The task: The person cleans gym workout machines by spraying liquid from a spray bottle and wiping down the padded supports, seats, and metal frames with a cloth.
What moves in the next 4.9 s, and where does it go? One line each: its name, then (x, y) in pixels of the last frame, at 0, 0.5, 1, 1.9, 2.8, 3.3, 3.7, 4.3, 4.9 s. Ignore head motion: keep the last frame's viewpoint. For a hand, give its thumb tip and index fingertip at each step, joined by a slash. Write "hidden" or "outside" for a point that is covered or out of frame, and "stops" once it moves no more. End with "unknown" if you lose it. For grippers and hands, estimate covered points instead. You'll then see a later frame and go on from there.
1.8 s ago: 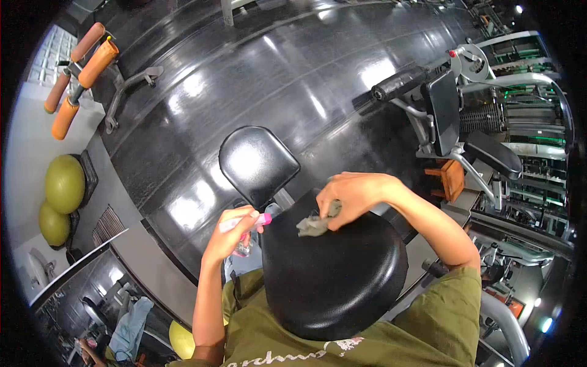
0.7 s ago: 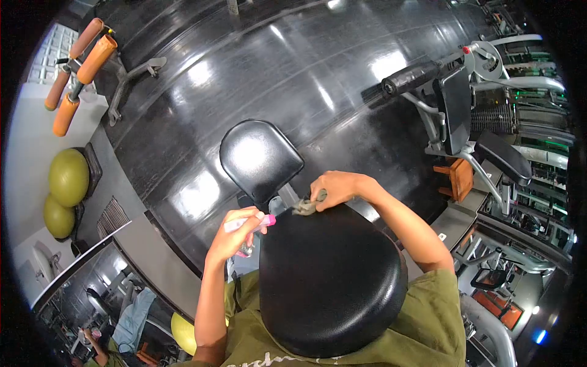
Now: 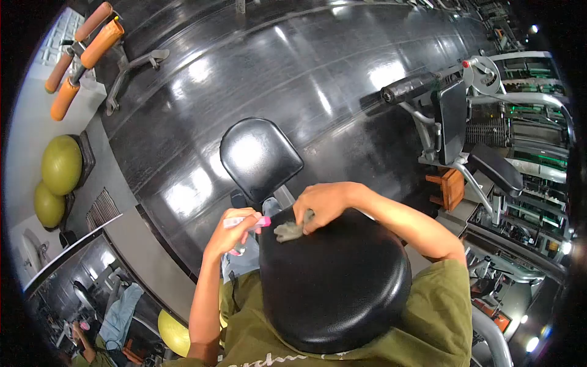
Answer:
clear spray bottle with pink nozzle: (240, 236) (223, 239) (210, 243) (199, 237) (215, 231) (226, 232) (228, 231) (229, 230) (209, 240)
gray-green cleaning cloth: (294, 228) (296, 224) (293, 217) (270, 253) (290, 208) (306, 198) (323, 199) (300, 202) (272, 218)
left hand: (258, 213)/(261, 225) (232, 214)/(237, 231) (218, 219)/(229, 231) (206, 215)/(216, 225) (226, 209)/(233, 222) (238, 210)/(244, 221) (241, 209)/(246, 220) (242, 207)/(248, 221) (214, 218)/(224, 227)
right hand: (308, 230)/(302, 222) (298, 230)/(293, 222) (292, 224)/(287, 215) (269, 263)/(266, 257) (291, 216)/(287, 210) (311, 202)/(304, 195) (327, 203)/(322, 201) (301, 207)/(296, 205) (269, 222)/(270, 218)

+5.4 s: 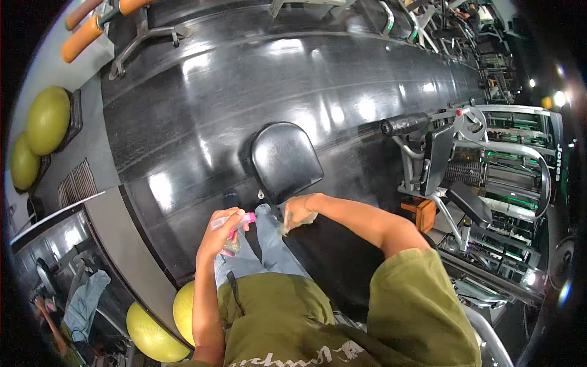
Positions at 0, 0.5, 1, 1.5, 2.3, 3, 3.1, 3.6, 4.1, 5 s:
clear spray bottle with pink nozzle: (230, 235) (270, 230) (366, 290) (365, 333) (381, 330) (368, 336) (369, 336) (364, 336) (361, 336) (357, 333)
gray-green cleaning cloth: (293, 222) (388, 196) (429, 283) (435, 262) (377, 281) (388, 260) (397, 251) (386, 264) (398, 291) (390, 269)
left hand: (241, 209)/(247, 223) (298, 202)/(293, 216) (399, 282)/(373, 283) (392, 324)/(369, 319) (400, 316)/(394, 319) (393, 323)/(375, 317) (393, 324)/(375, 319) (388, 326)/(369, 318) (385, 326)/(366, 319) (382, 324)/(364, 315)
right hand: (293, 226)/(286, 221) (379, 206)/(372, 189) (427, 288)/(434, 281) (431, 268)/(437, 260) (394, 281)/(393, 265) (391, 253)/(398, 250) (403, 245)/(406, 241) (395, 260)/(399, 253) (397, 288)/(402, 288) (392, 265)/(397, 263)

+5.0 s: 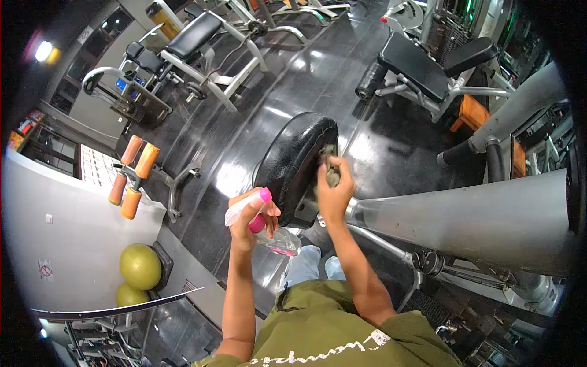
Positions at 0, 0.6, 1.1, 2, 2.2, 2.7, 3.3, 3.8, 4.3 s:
clear spray bottle with pink nozzle: (260, 226) (254, 234) (242, 246) (249, 260) (254, 265) (261, 273) (264, 271) (267, 268) (271, 267)
gray-green cleaning cloth: (328, 169) (324, 185) (316, 169) (301, 237) (303, 237) (301, 237) (306, 239) (316, 233) (317, 228)
left hand: (254, 198)/(270, 210) (254, 211)/(266, 219) (234, 228)/(248, 232) (255, 250)/(259, 254) (260, 252)/(263, 257) (267, 262)/(269, 267) (267, 262)/(268, 268) (271, 260)/(271, 265) (276, 257)/(276, 263)
right hand: (322, 163)/(328, 158) (318, 174)/(323, 169) (315, 159)/(317, 144) (296, 227)/(301, 222) (301, 229)/(305, 225) (300, 230)/(304, 225) (306, 229)/(310, 227) (321, 220)/(321, 219) (320, 218)/(322, 216)

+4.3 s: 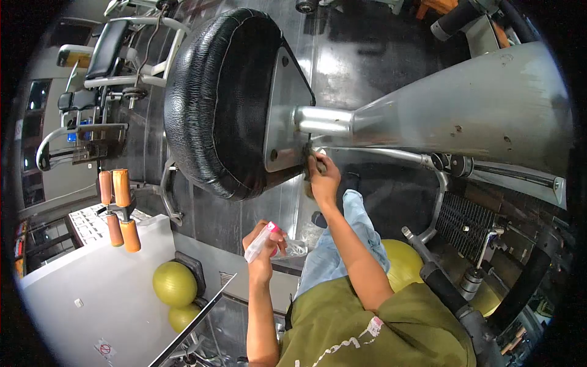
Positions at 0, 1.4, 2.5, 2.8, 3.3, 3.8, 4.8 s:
clear spray bottle with pink nozzle: (274, 246) (235, 235) (223, 224) (233, 223) (247, 221) (244, 226) (251, 217)
gray-green cleaning cloth: (313, 167) (305, 156) (287, 135) (298, 81) (299, 110) (303, 95) (320, 114)
left hand: (273, 233)/(279, 237) (233, 230)/(243, 223) (226, 212)/(241, 207) (256, 199)/(262, 196) (268, 197)/(272, 194) (260, 200)/(267, 203) (264, 190)/(270, 194)
right hand: (311, 153)/(313, 150) (299, 143)/(305, 139) (279, 140)/(282, 127) (289, 66)/(294, 62) (295, 81)/(302, 81) (297, 84)/(304, 79) (332, 113)/(332, 107)

